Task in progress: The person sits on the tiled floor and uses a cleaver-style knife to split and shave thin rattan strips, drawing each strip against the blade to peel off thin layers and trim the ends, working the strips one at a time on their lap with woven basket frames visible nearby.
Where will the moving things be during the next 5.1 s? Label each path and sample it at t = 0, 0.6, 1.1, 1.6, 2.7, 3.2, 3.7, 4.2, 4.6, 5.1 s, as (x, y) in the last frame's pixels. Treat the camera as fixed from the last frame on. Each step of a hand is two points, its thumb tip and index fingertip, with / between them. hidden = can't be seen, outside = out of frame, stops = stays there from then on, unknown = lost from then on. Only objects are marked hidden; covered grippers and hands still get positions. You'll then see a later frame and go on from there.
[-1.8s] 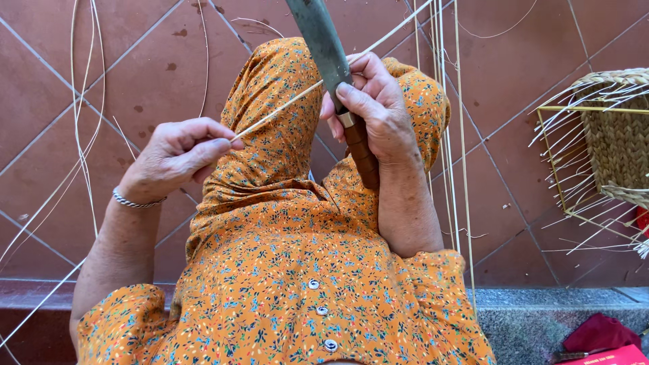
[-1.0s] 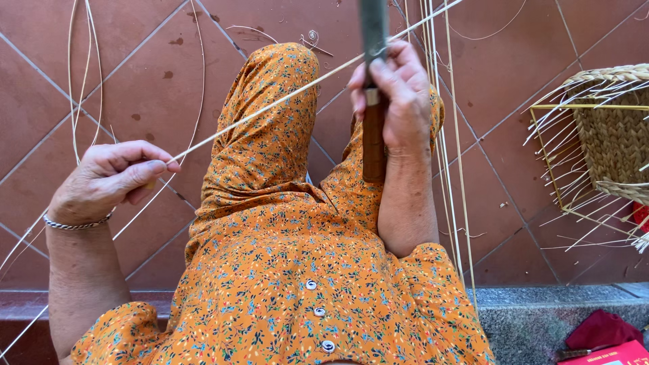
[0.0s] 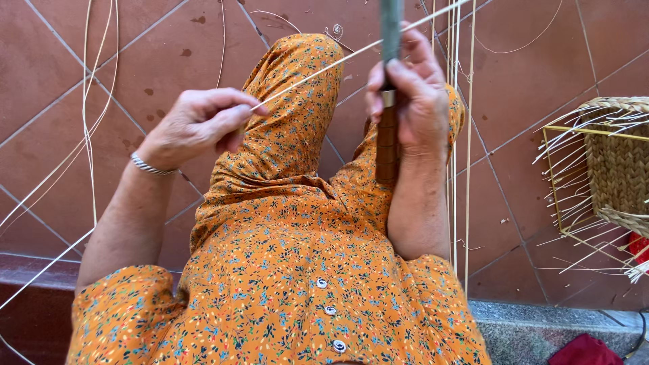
cleaver knife with wooden handle: (389, 71) (301, 120) (356, 87) (348, 84) (364, 82) (311, 103) (346, 84) (351, 81) (329, 93) (362, 78)
thin pale rattan strip: (294, 86) (264, 112) (293, 109) (303, 98) (281, 108) (284, 111) (275, 112) (263, 110) (291, 110) (259, 115)
left hand: (247, 111)/(262, 115) (282, 118)/(291, 116) (253, 136)/(262, 137) (280, 117)/(287, 119) (220, 137)/(231, 131) (270, 124)/(277, 109) (224, 139)/(234, 136) (214, 136)/(220, 126) (276, 122)/(282, 120) (210, 139)/(220, 138)
right hand: (393, 64)/(394, 26) (307, 123)/(301, 102) (358, 90)/(358, 72) (351, 94)/(351, 67) (369, 86)/(367, 71) (317, 107)/(314, 91) (351, 90)/(351, 75) (351, 89)/(353, 77) (333, 101)/(332, 85) (367, 86)/(372, 72)

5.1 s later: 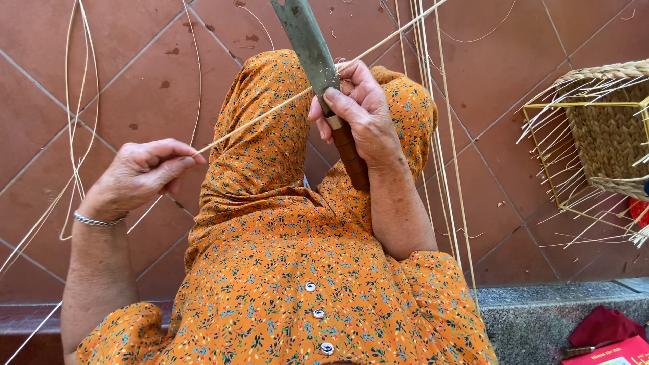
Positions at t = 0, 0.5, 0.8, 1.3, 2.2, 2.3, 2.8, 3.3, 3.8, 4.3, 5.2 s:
cleaver knife with wooden handle: (324, 83) (310, 90) (293, 106) (335, 83) (415, 64) (418, 68) (428, 91) (429, 89) (429, 89) (437, 84) (465, 101)
thin pale rattan strip: (233, 132) (238, 143) (268, 120) (228, 137) (122, 107) (130, 101) (191, 88) (201, 107) (190, 100) (114, 130) (129, 95)
thin curved rattan strip: (195, 127) (195, 127) (195, 127) (195, 127) (195, 127) (195, 127) (195, 127) (195, 127) (88, 29) (9, 75) outside
left hand: (191, 162)/(201, 160) (215, 158)/(226, 139) (260, 135)/(266, 132) (206, 155)/(215, 153) (108, 16)/(110, 23) outside (202, 37)/(142, 35) (210, 76)/(193, 68) (202, 71)/(184, 60) (122, 105)/(95, 90) (153, 50)/(145, 57)
right hand: (330, 90)/(333, 77) (316, 96)/(317, 85) (299, 110)/(297, 100) (334, 90)/(338, 79) (417, 64)/(415, 39) (421, 66)/(419, 42) (432, 87)/(432, 66) (432, 86)/(434, 62) (433, 86)/(435, 61) (439, 79)/(439, 53) (469, 100)/(474, 71)

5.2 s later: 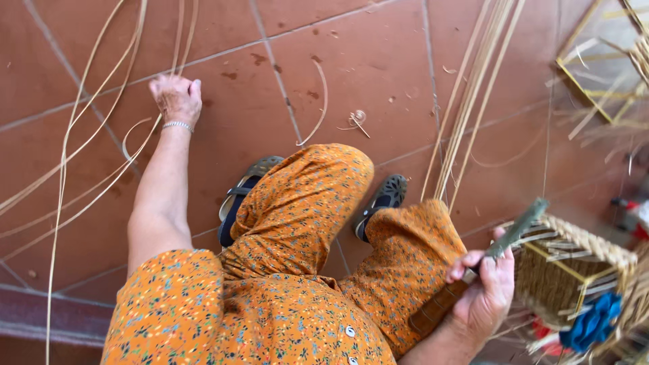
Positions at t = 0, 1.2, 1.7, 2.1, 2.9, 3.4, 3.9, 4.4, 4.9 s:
cleaver knife with wooden handle: (484, 260) (402, 270) (442, 274) (413, 269) (480, 284) (449, 245) (394, 221) (420, 223) (431, 221)
thicker tan rattan strip: hidden (453, 345) (453, 345) (426, 300) (522, 352) (370, 226) (412, 305) (398, 305) (367, 284)
left hand: (211, 66)/(199, 68) (397, 184)/(400, 183) (409, 192)/(414, 193) (399, 197)/(403, 196) (417, 210)/(422, 208) (326, 151)/(328, 146) (355, 198)/(358, 193) (324, 198)/(325, 193) (253, 163)/(250, 178)
right hand: (489, 264)/(498, 236) (402, 261)/(424, 261) (437, 263)/(451, 265) (410, 258)/(419, 261) (461, 264)/(516, 282) (453, 261)/(456, 216) (396, 228)/(402, 195) (425, 227)/(427, 208) (435, 226)/(441, 209)

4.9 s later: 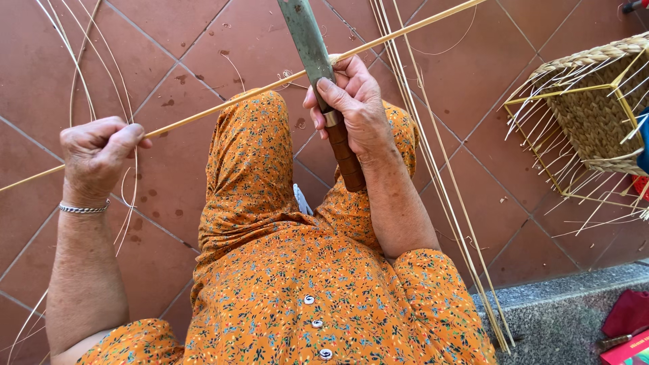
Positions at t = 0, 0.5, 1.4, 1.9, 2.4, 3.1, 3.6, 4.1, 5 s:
cleaver knife with wooden handle: (322, 81) (332, 76) (331, 85) (354, 82) (385, 76) (288, 108) (328, 93) (359, 86) (322, 99)
thicker tan rattan strip: (193, 119) (173, 114) (240, 99) (206, 113) (165, 115) (248, 108) (229, 116) (192, 126) (212, 97)
left hand: (136, 121)/(146, 138) (98, 108)/(122, 124) (234, 103)/(233, 106) (165, 114)/(170, 120) (123, 111)/(131, 117) (245, 106)/(241, 107) (217, 123)/(213, 120) (157, 129)/(159, 136) (208, 95)/(211, 95)
right hand: (323, 79)/(327, 64) (327, 75)/(335, 64) (330, 81)/(337, 71) (353, 78)/(360, 67) (390, 65)/(397, 57) (289, 107)/(288, 85) (328, 89)/(330, 73) (358, 82)/(359, 67) (323, 97)/(323, 62)

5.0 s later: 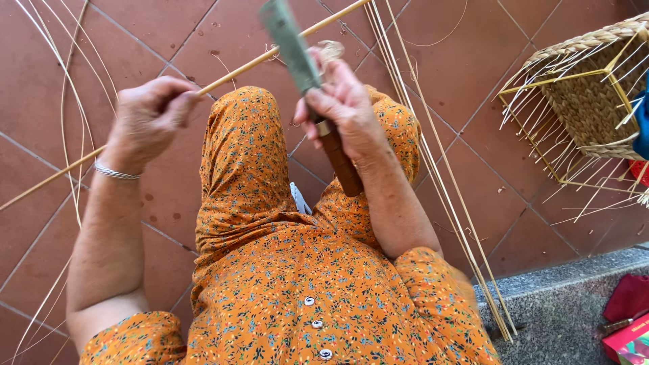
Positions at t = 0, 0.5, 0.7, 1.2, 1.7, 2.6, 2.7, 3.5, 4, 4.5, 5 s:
cleaver knife with wooden handle: (312, 93) (393, 66) (382, 67) (277, 121) (302, 100) (335, 86) (338, 84) (295, 100) (330, 83) (326, 83) (307, 93)
thicker tan rattan strip: (198, 94) (211, 122) (209, 126) (228, 121) (239, 115) (198, 126) (193, 125) (253, 106) (219, 119) (205, 119) (207, 123)
left hand: (196, 94)/(200, 94) (195, 133)/(194, 129) (194, 133)/(193, 130) (253, 105)/(258, 99) (237, 119)/(235, 119) (133, 151)/(137, 150) (125, 150)/(129, 151) (265, 105)/(259, 104) (202, 120)/(195, 128) (182, 115)/(182, 120) (250, 108)/(245, 105)
right hand: (312, 90)/(311, 56) (405, 43)/(403, 25) (389, 47)/(385, 26) (278, 122)/(269, 92) (306, 105)/(304, 79) (337, 87)/(337, 63) (339, 85)/(340, 62) (299, 103)/(297, 83) (332, 84)/(335, 63) (326, 85)/(331, 66) (308, 96)/(309, 77)

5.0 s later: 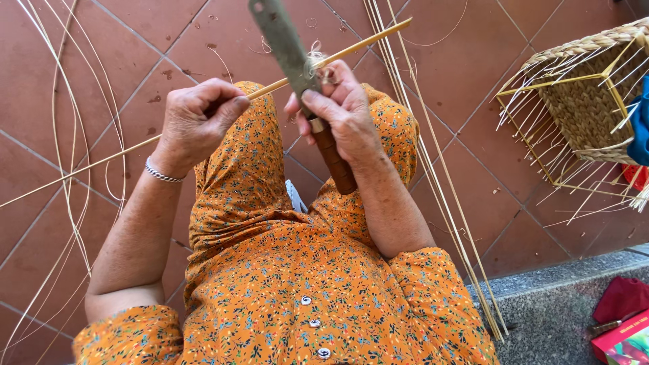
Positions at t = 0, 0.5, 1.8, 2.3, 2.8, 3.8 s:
cleaver knife with wooden handle: (306, 89) (374, 63) (346, 87) (387, 82) (390, 80) (412, 69)
thicker tan rattan strip: (203, 117) (138, 132) (222, 111) (214, 118) (215, 115) (229, 108)
left hand: (247, 103)/(242, 100) (191, 103)/(190, 103) (258, 57)/(262, 48) (174, 50)/(169, 32) (210, 133)/(203, 128) (156, 93)/(146, 85)
right hand: (307, 92)/(309, 73) (374, 59)/(375, 37) (352, 90)/(347, 35) (393, 73)/(390, 20) (399, 67)/(397, 10) (434, 40)/outside

